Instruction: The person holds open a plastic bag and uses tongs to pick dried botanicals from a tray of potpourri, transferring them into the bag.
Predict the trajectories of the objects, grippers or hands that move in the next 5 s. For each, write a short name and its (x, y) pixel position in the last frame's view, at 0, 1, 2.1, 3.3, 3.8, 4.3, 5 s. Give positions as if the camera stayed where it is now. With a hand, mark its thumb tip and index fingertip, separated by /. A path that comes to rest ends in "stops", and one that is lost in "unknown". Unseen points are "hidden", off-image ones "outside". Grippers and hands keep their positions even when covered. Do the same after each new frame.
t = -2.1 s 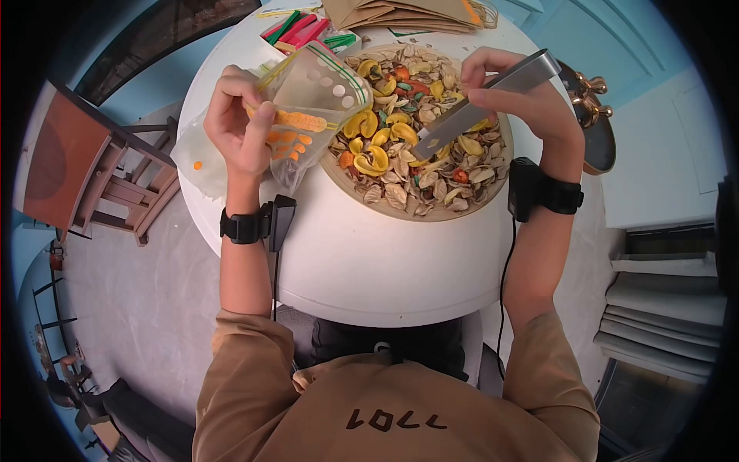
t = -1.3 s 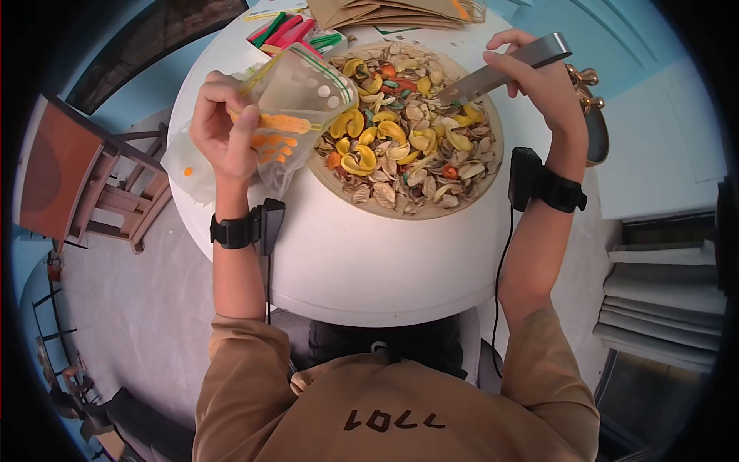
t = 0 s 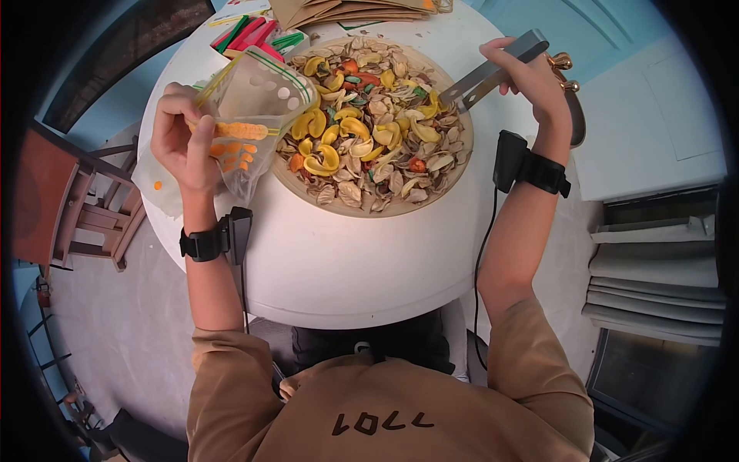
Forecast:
metal tongs: (494, 72) (452, 55) (440, 44) (439, 51) (437, 54) (457, 49) (439, 60)
right hand: (483, 49)/(488, 52) (455, 37)/(451, 44) (434, 29)/(434, 27) (427, 39)/(431, 31) (418, 48)/(418, 43) (443, 38)/(441, 33) (421, 55)/(420, 46)

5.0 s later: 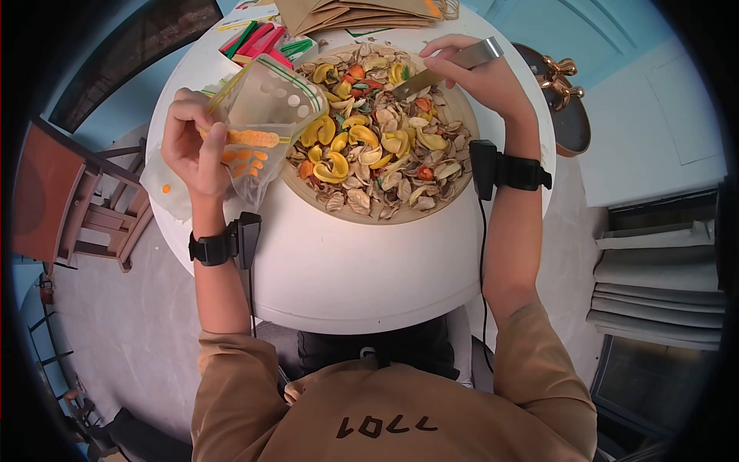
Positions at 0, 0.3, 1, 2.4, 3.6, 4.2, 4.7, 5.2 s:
clear zip bag with orange print: (263, 126) (262, 126) (262, 126) (225, 122) (213, 120) (219, 120) (226, 117) (232, 116)
metal tongs: (447, 68) (462, 62) (481, 65) (426, 74) (416, 67) (392, 96) (462, 80) (428, 117)
left hand: (221, 122)/(208, 124) (222, 124)/(207, 124) (222, 124)/(207, 124) (180, 122)/(168, 129) (164, 123)/(156, 135) (167, 124)/(159, 133) (170, 122)/(165, 128) (174, 120)/(170, 126)
right hand: (429, 62)/(428, 54) (444, 56)/(441, 50) (471, 52)/(466, 39) (403, 66)/(403, 49) (394, 65)/(394, 53) (370, 102)/(364, 84) (441, 80)/(433, 62) (397, 141)/(380, 112)

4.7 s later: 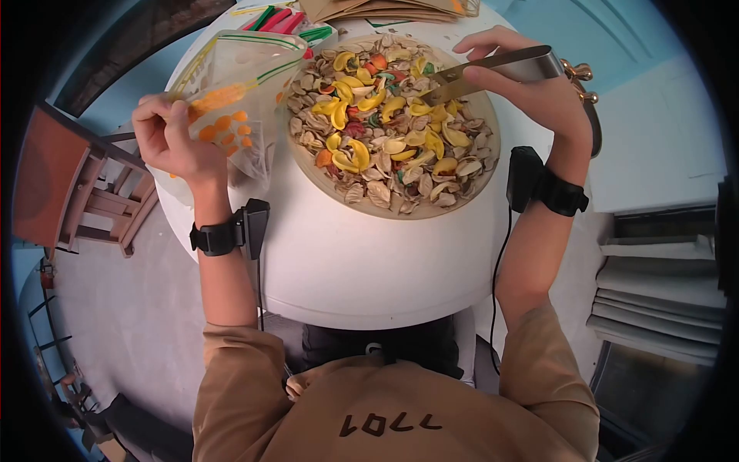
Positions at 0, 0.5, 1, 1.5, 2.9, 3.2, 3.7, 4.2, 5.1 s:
metal tongs: (490, 76) (456, 111) (507, 89) (485, 103) (455, 91) (476, 76) (447, 79) (468, 86) (443, 84)
right hand: (468, 74)/(461, 55) (423, 133)/(406, 102) (483, 92)/(473, 79) (460, 112)/(445, 91) (434, 99)/(430, 93) (449, 77)/(446, 72) (422, 79)/(419, 69) (441, 85)/(437, 77) (419, 84)/(415, 74)

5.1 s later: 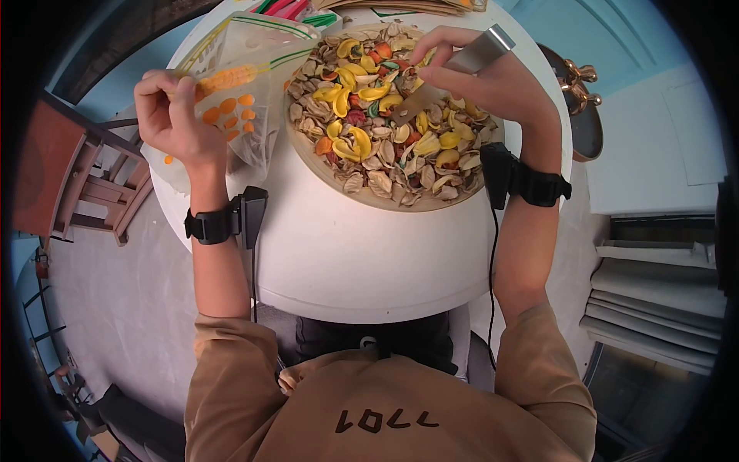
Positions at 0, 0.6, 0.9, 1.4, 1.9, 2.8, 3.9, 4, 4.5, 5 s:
metal tongs: (453, 75) (479, 73) (493, 84) (448, 79) (443, 80) (451, 74) (435, 70) (434, 71) (452, 72) (438, 62)
left hand: (186, 77)/(179, 85) (189, 81)/(184, 85) (188, 81)/(183, 84) (185, 82)/(180, 86) (193, 76)/(187, 81) (194, 82)/(183, 81) (200, 100)/(188, 90) (202, 101)/(190, 88) (212, 93)/(201, 81) (215, 89)/(203, 78)
right hand: (429, 74)/(424, 63) (458, 67)/(452, 67) (474, 75)/(463, 63) (422, 84)/(408, 61) (409, 86)/(402, 70) (448, 68)/(439, 64) (417, 72)/(410, 65) (418, 70)/(412, 68) (460, 64)/(450, 61) (435, 70)/(426, 48)

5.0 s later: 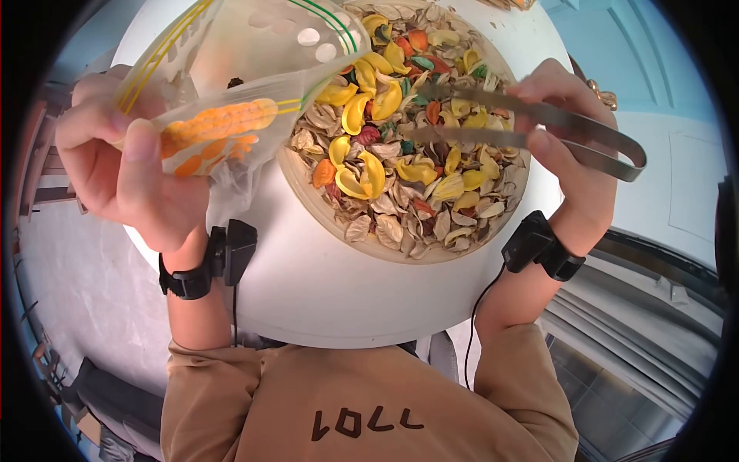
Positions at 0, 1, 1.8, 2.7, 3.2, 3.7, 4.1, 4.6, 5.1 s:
clear zip bag with orange print: (237, 98) (185, 82) (187, 75) (192, 86) stops
metal tongs: (529, 127) (508, 120) (481, 82) (527, 166) (467, 120) (486, 117) (529, 95) (502, 101) (537, 117)
left hand: (161, 115)/(133, 107) (91, 142)/(88, 118) (98, 135)/(99, 109) (111, 134)/(77, 128) (116, 130)/(88, 122) (100, 134)/(110, 121) (102, 135)/(104, 113) (100, 130)/(96, 125) (102, 130)/(92, 114)
right hand: (522, 138)/(518, 94) (488, 118)/(489, 102) (459, 71)/(463, 52) (520, 185)/(507, 138) (442, 122)/(437, 75) (461, 107)/(450, 90) (516, 77)/(518, 56) (478, 85)/(475, 64) (541, 102)/(525, 87)

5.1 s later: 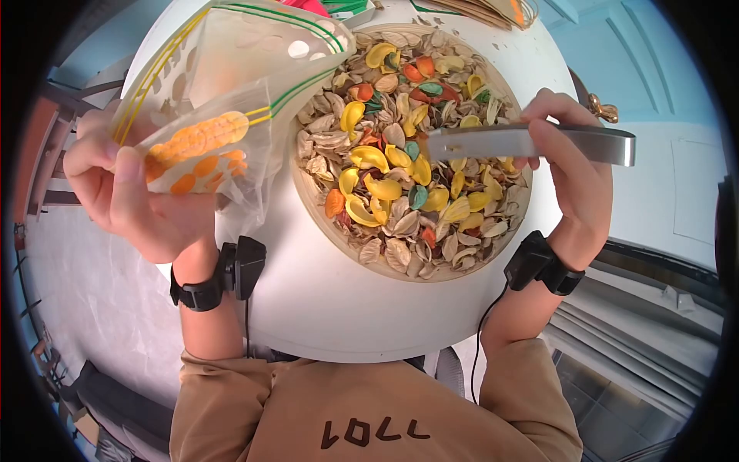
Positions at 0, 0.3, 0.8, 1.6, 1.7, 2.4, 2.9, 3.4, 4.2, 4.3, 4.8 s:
clear zip bag with orange print: (223, 113) (225, 112) (229, 111) (231, 107) (233, 107) (231, 110) (227, 107) (235, 105) (228, 100) (225, 102) (233, 101)
metal tongs: (531, 143) (542, 128) (533, 118) (537, 115) (544, 113) (560, 122) (574, 125) (582, 121) (572, 124) (567, 122) (543, 119)
left hand: (136, 149)/(126, 133) (133, 149)/(124, 142) (132, 153)/(123, 148) (138, 150)/(126, 148) (138, 150)/(126, 148) (136, 153)/(125, 151) (130, 159)/(121, 150) (145, 177)/(146, 159) (118, 168)/(123, 159) (115, 171)/(120, 162) (124, 170)/(127, 149)
right hand: (534, 129)/(520, 115) (542, 118)/(540, 100) (525, 92)/(525, 79) (527, 97)/(517, 88) (544, 96)/(532, 86) (569, 106)/(558, 93) (577, 107)/(568, 91) (594, 103)/(583, 96) (590, 111)/(577, 100) (585, 111)/(571, 101) (565, 106)/(544, 101)

